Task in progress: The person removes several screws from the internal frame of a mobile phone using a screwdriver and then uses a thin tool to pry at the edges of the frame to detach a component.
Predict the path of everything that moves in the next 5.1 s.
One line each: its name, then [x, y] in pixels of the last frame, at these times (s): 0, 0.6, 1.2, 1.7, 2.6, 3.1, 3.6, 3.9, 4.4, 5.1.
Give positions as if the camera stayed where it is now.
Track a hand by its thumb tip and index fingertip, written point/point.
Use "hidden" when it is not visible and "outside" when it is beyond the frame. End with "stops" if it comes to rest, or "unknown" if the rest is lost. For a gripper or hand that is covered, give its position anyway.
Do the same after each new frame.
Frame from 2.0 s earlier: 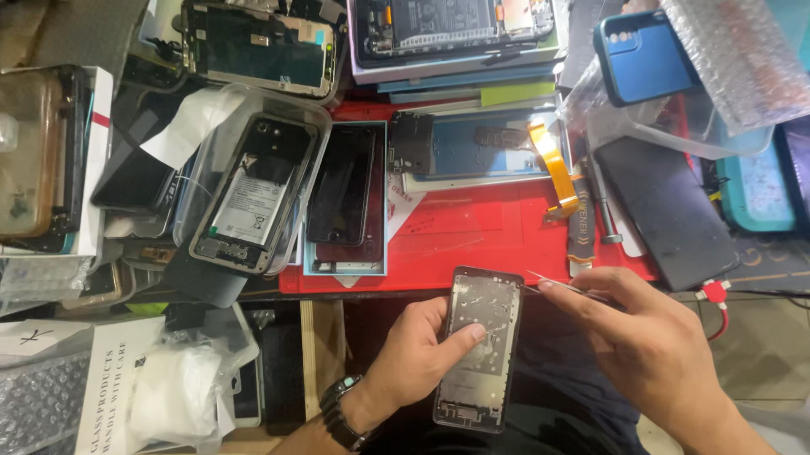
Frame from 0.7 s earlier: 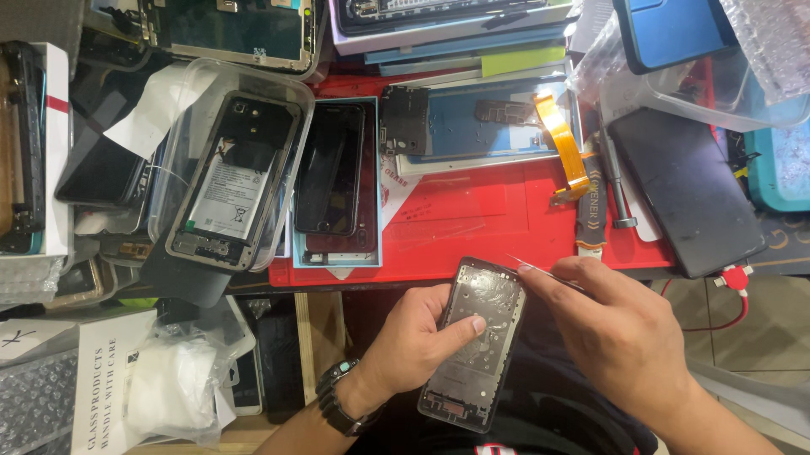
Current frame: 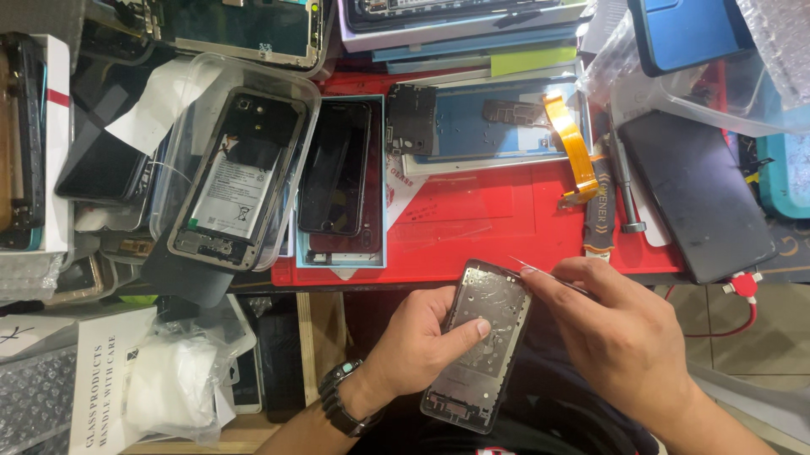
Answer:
thin metal tweezers: [566, 284] [562, 285] [561, 284] [569, 287] [561, 286] [556, 284] [556, 283] [554, 283] stops

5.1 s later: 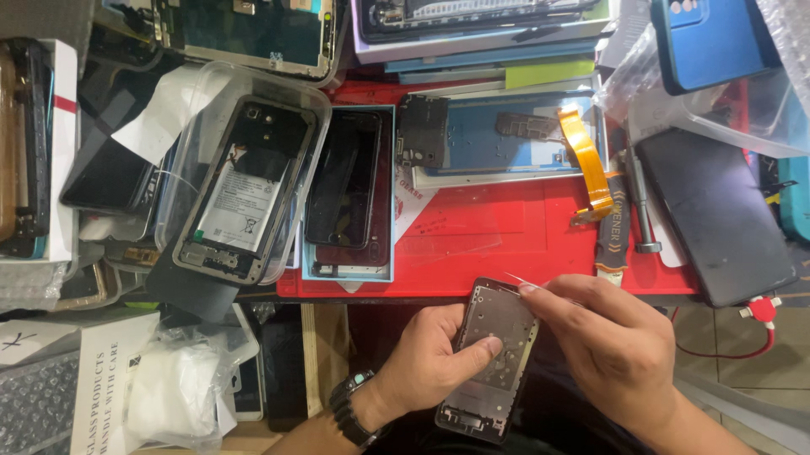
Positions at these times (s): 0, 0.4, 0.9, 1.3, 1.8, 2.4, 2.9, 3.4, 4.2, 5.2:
black phone frame with metal inner plate: [489, 360] [539, 392] [535, 386] [516, 371] [527, 399] [524, 400] [527, 402] [524, 394] [502, 348] [502, 349]
thin metal tweezers: [561, 300] [698, 317] [659, 333] [608, 314] [605, 337] [598, 333] [598, 331] [597, 332] [577, 311] [574, 309]
left hand: [496, 345]/[510, 339] [531, 400]/[556, 381] [529, 386]/[551, 367] [521, 353]/[530, 348] [532, 395]/[545, 373] [532, 395]/[545, 369] [532, 398]/[543, 373] [528, 388]/[543, 369] [501, 336]/[515, 322] [501, 339]/[515, 322]
right hand: [552, 308]/[537, 286] [667, 320]/[671, 298] [641, 342]/[630, 322] [607, 337]/[599, 306] [574, 356]/[561, 336] [562, 350]/[554, 334] [563, 351]/[560, 344] [563, 352]/[564, 318] [585, 330]/[558, 299] [579, 326]/[564, 303]

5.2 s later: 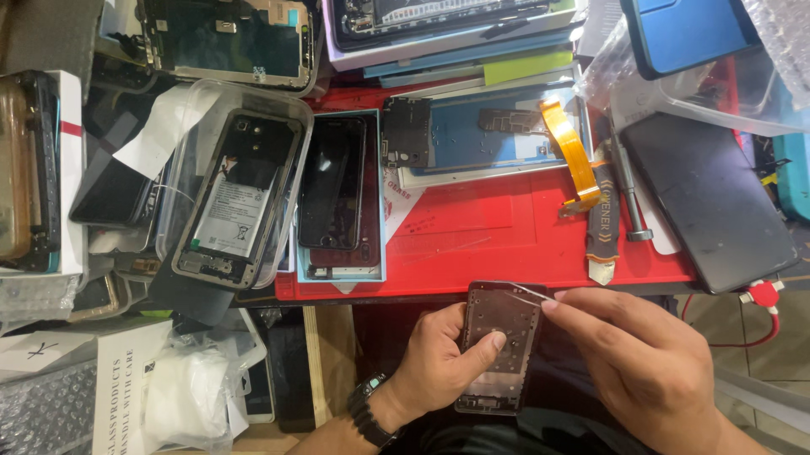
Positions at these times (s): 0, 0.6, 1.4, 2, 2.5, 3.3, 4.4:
black phone frame with metal inner plate: [500, 349] [497, 349] [491, 360] [491, 363] [494, 362] [505, 318] [481, 294]
thin metal tweezers: [566, 307] [553, 303] [530, 303] [526, 300] [531, 326] [653, 313] [629, 305]
left hand: [499, 339]/[513, 322] [498, 340]/[509, 327] [499, 340]/[510, 328] [500, 339]/[512, 336] [499, 338]/[514, 331] [476, 368]/[529, 291] [471, 328]/[511, 289]
right hand: [573, 324]/[554, 301] [562, 323]/[536, 295] [533, 331]/[501, 294] [528, 336]/[501, 296] [523, 349]/[505, 317] [585, 311]/[581, 278] [648, 321]/[625, 295]

